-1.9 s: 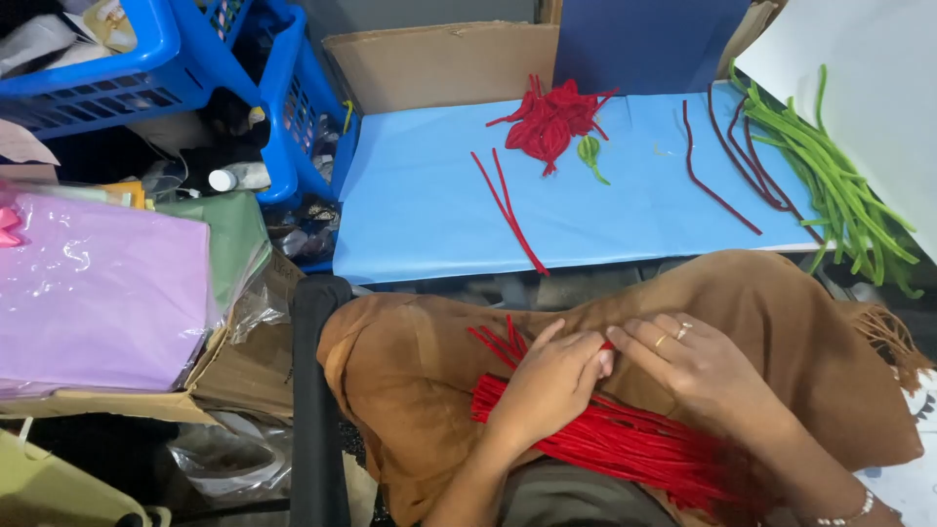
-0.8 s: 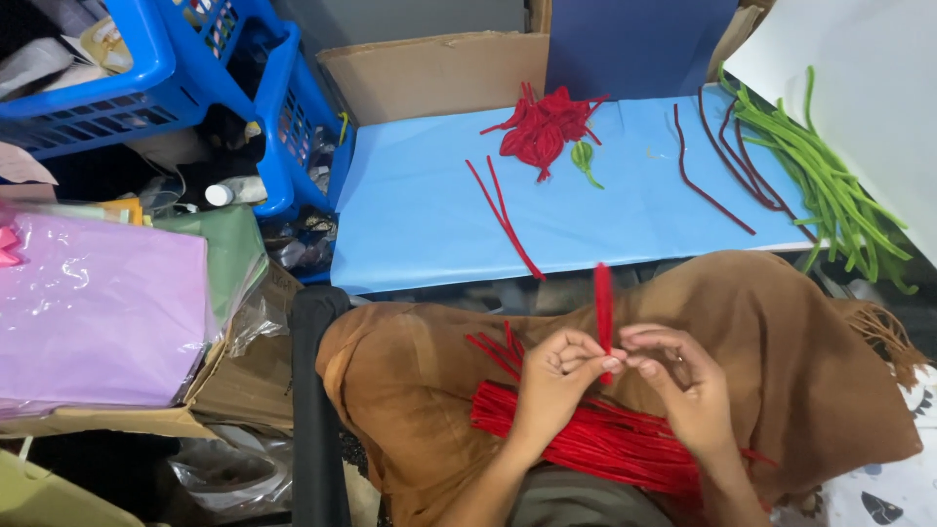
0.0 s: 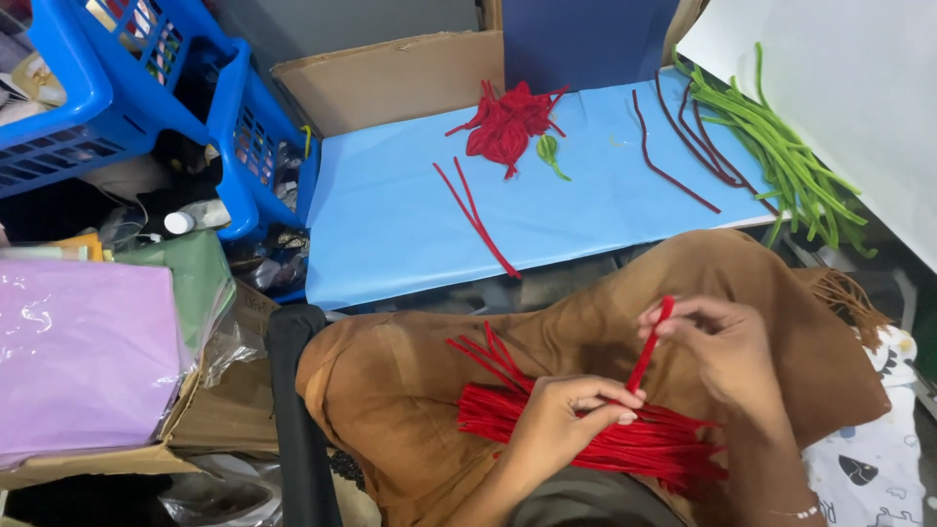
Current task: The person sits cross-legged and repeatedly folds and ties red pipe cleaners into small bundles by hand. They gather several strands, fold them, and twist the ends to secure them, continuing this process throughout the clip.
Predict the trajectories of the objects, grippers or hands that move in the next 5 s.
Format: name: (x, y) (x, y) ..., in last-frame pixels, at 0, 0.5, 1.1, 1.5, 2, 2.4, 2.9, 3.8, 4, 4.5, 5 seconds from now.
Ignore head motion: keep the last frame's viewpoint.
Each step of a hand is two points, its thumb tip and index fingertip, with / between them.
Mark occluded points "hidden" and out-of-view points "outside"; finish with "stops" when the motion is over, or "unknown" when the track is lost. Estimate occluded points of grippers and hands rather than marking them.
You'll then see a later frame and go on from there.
red pipe cleaner: (650, 347) (655, 352) (641, 360) (597, 333) (613, 353) (614, 362) (599, 333) (560, 348) (557, 344) (543, 330) (570, 340)
left hand: (631, 413)/(637, 405) (633, 411)/(640, 408) (613, 420)/(639, 383) (593, 397)/(603, 378) (599, 412)/(619, 377) (606, 429)/(621, 379) (551, 362)/(563, 354) (553, 353)/(570, 334) (565, 358)/(574, 338) (543, 338)/(553, 331) (561, 339)/(554, 340)
right hand: (655, 322)/(653, 322) (668, 327)/(664, 289) (666, 327)/(656, 316) (616, 328)/(591, 316) (623, 322)/(608, 323) (627, 310)/(618, 321) (600, 334)/(576, 334) (565, 372)/(564, 366) (564, 367)/(569, 365) (585, 343)/(577, 317) (580, 346)/(582, 342)

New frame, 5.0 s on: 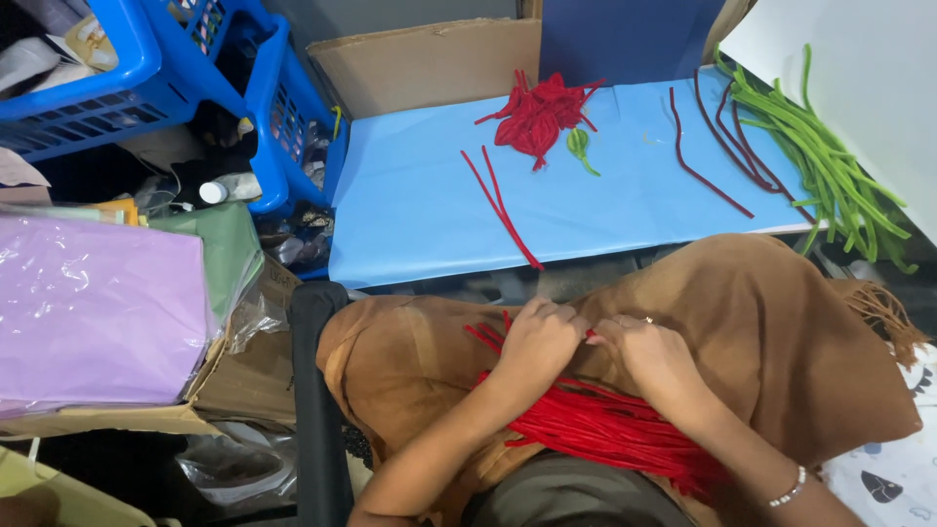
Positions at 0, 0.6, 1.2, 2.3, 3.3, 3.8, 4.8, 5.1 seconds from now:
red pipe cleaner: (590, 335) (597, 322) (589, 341) (591, 339) (594, 336) (607, 343) (585, 311) (515, 314)
left hand: (581, 333)/(573, 334) (592, 322)/(576, 308) (586, 350)/(606, 344) (590, 335)/(569, 327) (593, 354)/(595, 321) (596, 357)/(605, 334) (593, 340)/(607, 329) (519, 320)/(531, 297)
right hand: (600, 341)/(602, 338) (592, 342)/(592, 370) (588, 371)/(581, 394) (589, 367)/(589, 396) (591, 364)/(590, 397) (600, 370)/(579, 383) (582, 347)/(578, 371) (541, 328)/(535, 350)

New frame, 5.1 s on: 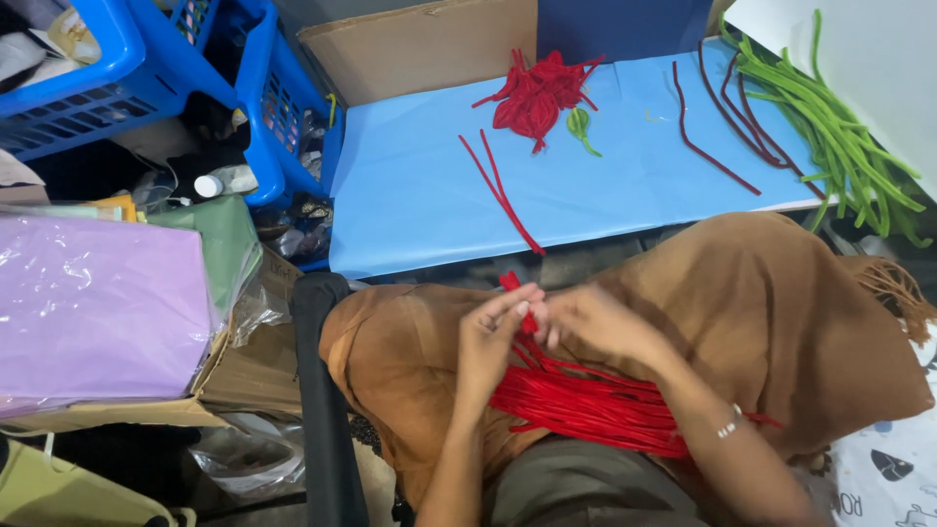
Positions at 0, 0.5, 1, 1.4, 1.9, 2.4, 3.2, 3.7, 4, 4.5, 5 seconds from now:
red pipe cleaner: (518, 300) (514, 293) (483, 261) (465, 239) (597, 279) (591, 275) (543, 226) (535, 227) (536, 229) (532, 219) (584, 244)
red pipe cleaner: (495, 193) (485, 190) (464, 253) (477, 280) (606, 347) (599, 344) (554, 292) (548, 302) (555, 301) (552, 298) (575, 311)
left hand: (522, 306)/(533, 282) (523, 298)/(524, 277) (467, 244)/(483, 237) (459, 231)/(478, 224) (604, 302)/(586, 338) (603, 308)/(601, 316) (539, 237)/(570, 235) (531, 237)/(559, 241) (529, 238)/(557, 248) (521, 229)/(553, 239) (577, 259)/(605, 273)
right hand: (545, 313)/(539, 336) (531, 247)/(531, 240) (522, 324)/(521, 318) (616, 404)/(587, 403) (614, 286)/(611, 252) (623, 287)/(616, 285) (574, 325)/(568, 331) (558, 352)/(560, 358) (570, 341)/(573, 335) (571, 351)/(571, 343) (572, 351)/(557, 335)

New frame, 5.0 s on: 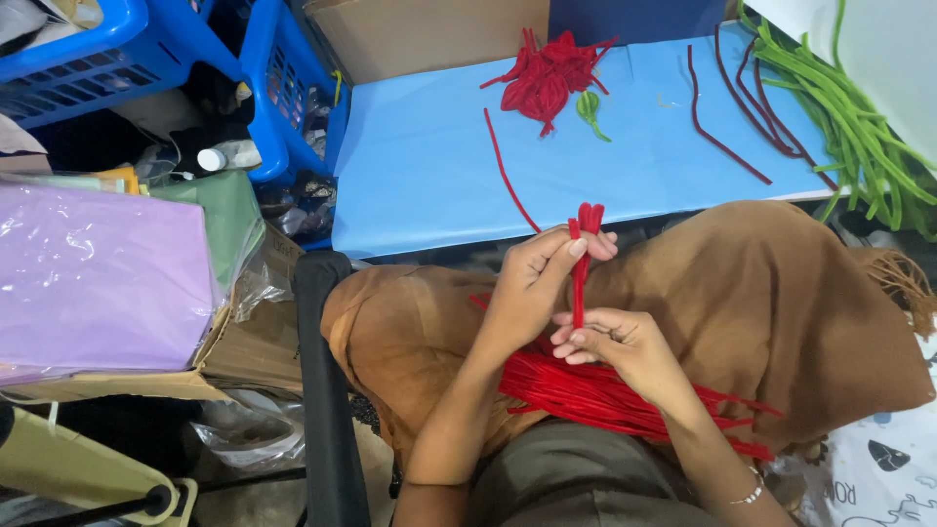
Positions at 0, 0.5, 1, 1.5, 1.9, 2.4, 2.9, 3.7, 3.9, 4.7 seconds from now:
red pipe cleaner: (590, 224) (565, 213) (592, 239) (585, 236) (598, 245) (587, 238) (548, 230) (589, 252) (602, 262) (604, 338)
red pipe cleaner: (578, 288) (567, 285) (588, 320) (593, 305) (600, 274) (591, 256) (630, 228) (598, 256) hidden hidden
left hand: (582, 239)/(610, 254) (557, 226)/(582, 239) (576, 244)/(603, 255) (590, 250)/(608, 248) (601, 270)/(618, 270) (592, 264)/(602, 255) (557, 243)/(571, 223) (605, 264)/(618, 251) (608, 281)/(626, 270) (634, 348)/(652, 333)
right hand: (572, 334)/(558, 319) (575, 336)/(561, 318) (607, 329)/(592, 314) (600, 335)/(587, 326) (598, 293)/(603, 283) (610, 287)/(621, 259) (670, 235)/(677, 226) (610, 272)/(605, 271) (605, 290)/(590, 298) (617, 341)/(624, 364)

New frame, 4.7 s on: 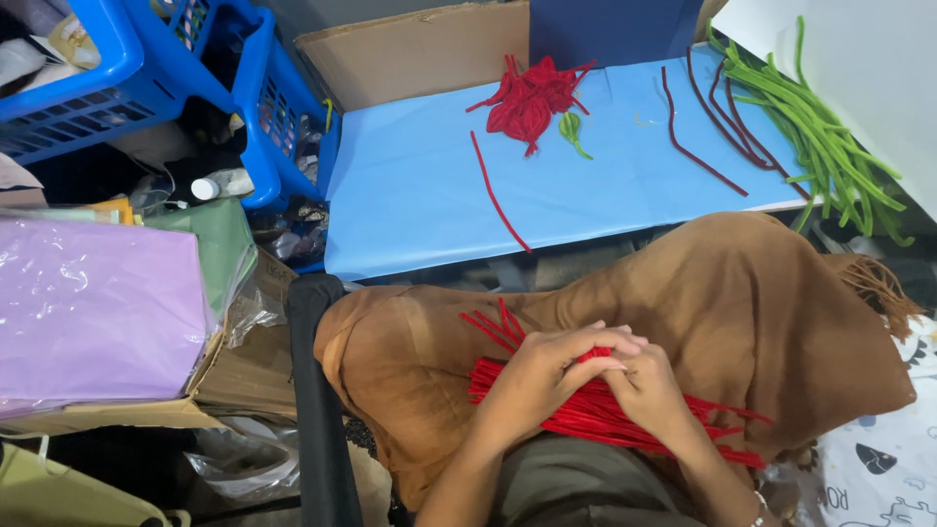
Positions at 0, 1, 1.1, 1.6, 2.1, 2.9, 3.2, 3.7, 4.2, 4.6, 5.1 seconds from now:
red pipe cleaner: (593, 354) (591, 314) (585, 314) (496, 292) (525, 298) (584, 266) (593, 267) (559, 240) (542, 214) (540, 218) (528, 244)
red pipe cleaner: (490, 196) (490, 196) (490, 196) (490, 196) (518, 265) (625, 361) (599, 310) (616, 302) (580, 266) (588, 275) (581, 295)
left hand: (618, 364)/(635, 349) (588, 335)/(608, 339) (593, 343)/(619, 324) (510, 299)/(509, 283) (518, 278)/(531, 276) (605, 285)/(616, 278) (612, 297)/(626, 294) (591, 273)/(591, 235) (570, 225)/(575, 221) (551, 226)/(560, 226) (548, 260)/(553, 261)
right hand: (607, 357)/(615, 380) (584, 347)/(573, 356) (576, 351)/(572, 373) (559, 241)/(536, 210) (529, 349)/(518, 359) (650, 255)/(652, 249) (637, 262)/(647, 266) (618, 260)/(621, 238) (593, 301)/(578, 301) (622, 316)/(616, 317) (619, 322)/(624, 302)

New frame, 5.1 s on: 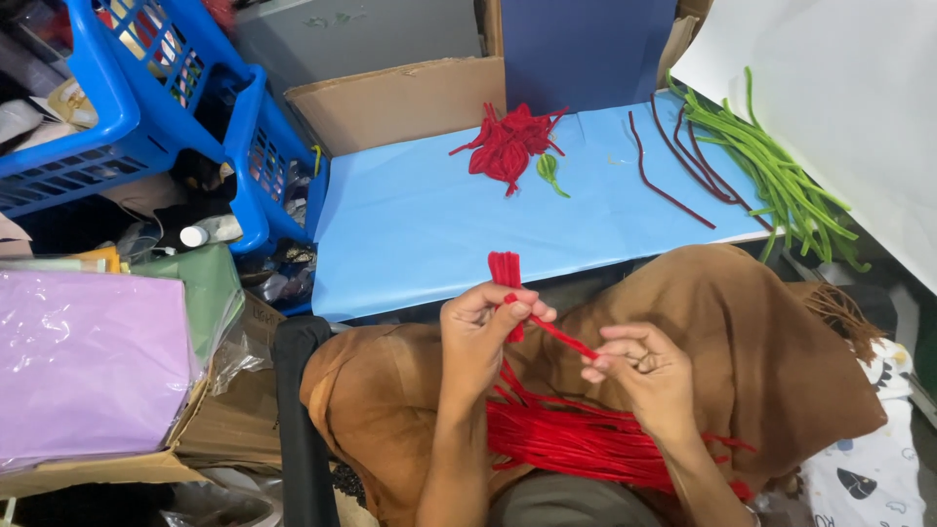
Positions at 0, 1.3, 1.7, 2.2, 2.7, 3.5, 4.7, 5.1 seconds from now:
red pipe cleaner: (507, 284) (483, 288) (491, 297) (526, 339) (532, 337) (543, 344) (555, 342) (571, 344)
red pipe cleaner: (556, 332) (542, 319) (584, 338) (609, 358) (622, 369) (616, 362) (625, 371) (645, 363)
left hand: (526, 299)/(531, 299) (497, 290)/(506, 288) (516, 313)/(515, 285) (535, 357)/(553, 365) (542, 356)/(560, 356) (552, 369)/(568, 371) (561, 367)/(581, 371) (563, 366)/(594, 371)
right hand: (600, 355)/(603, 336) (587, 355)/(588, 349) (617, 357)/(623, 360) (688, 389)/(678, 388) (703, 397)/(696, 392) (700, 393)/(693, 397) (707, 400)/(696, 398) (732, 392)/(720, 383)

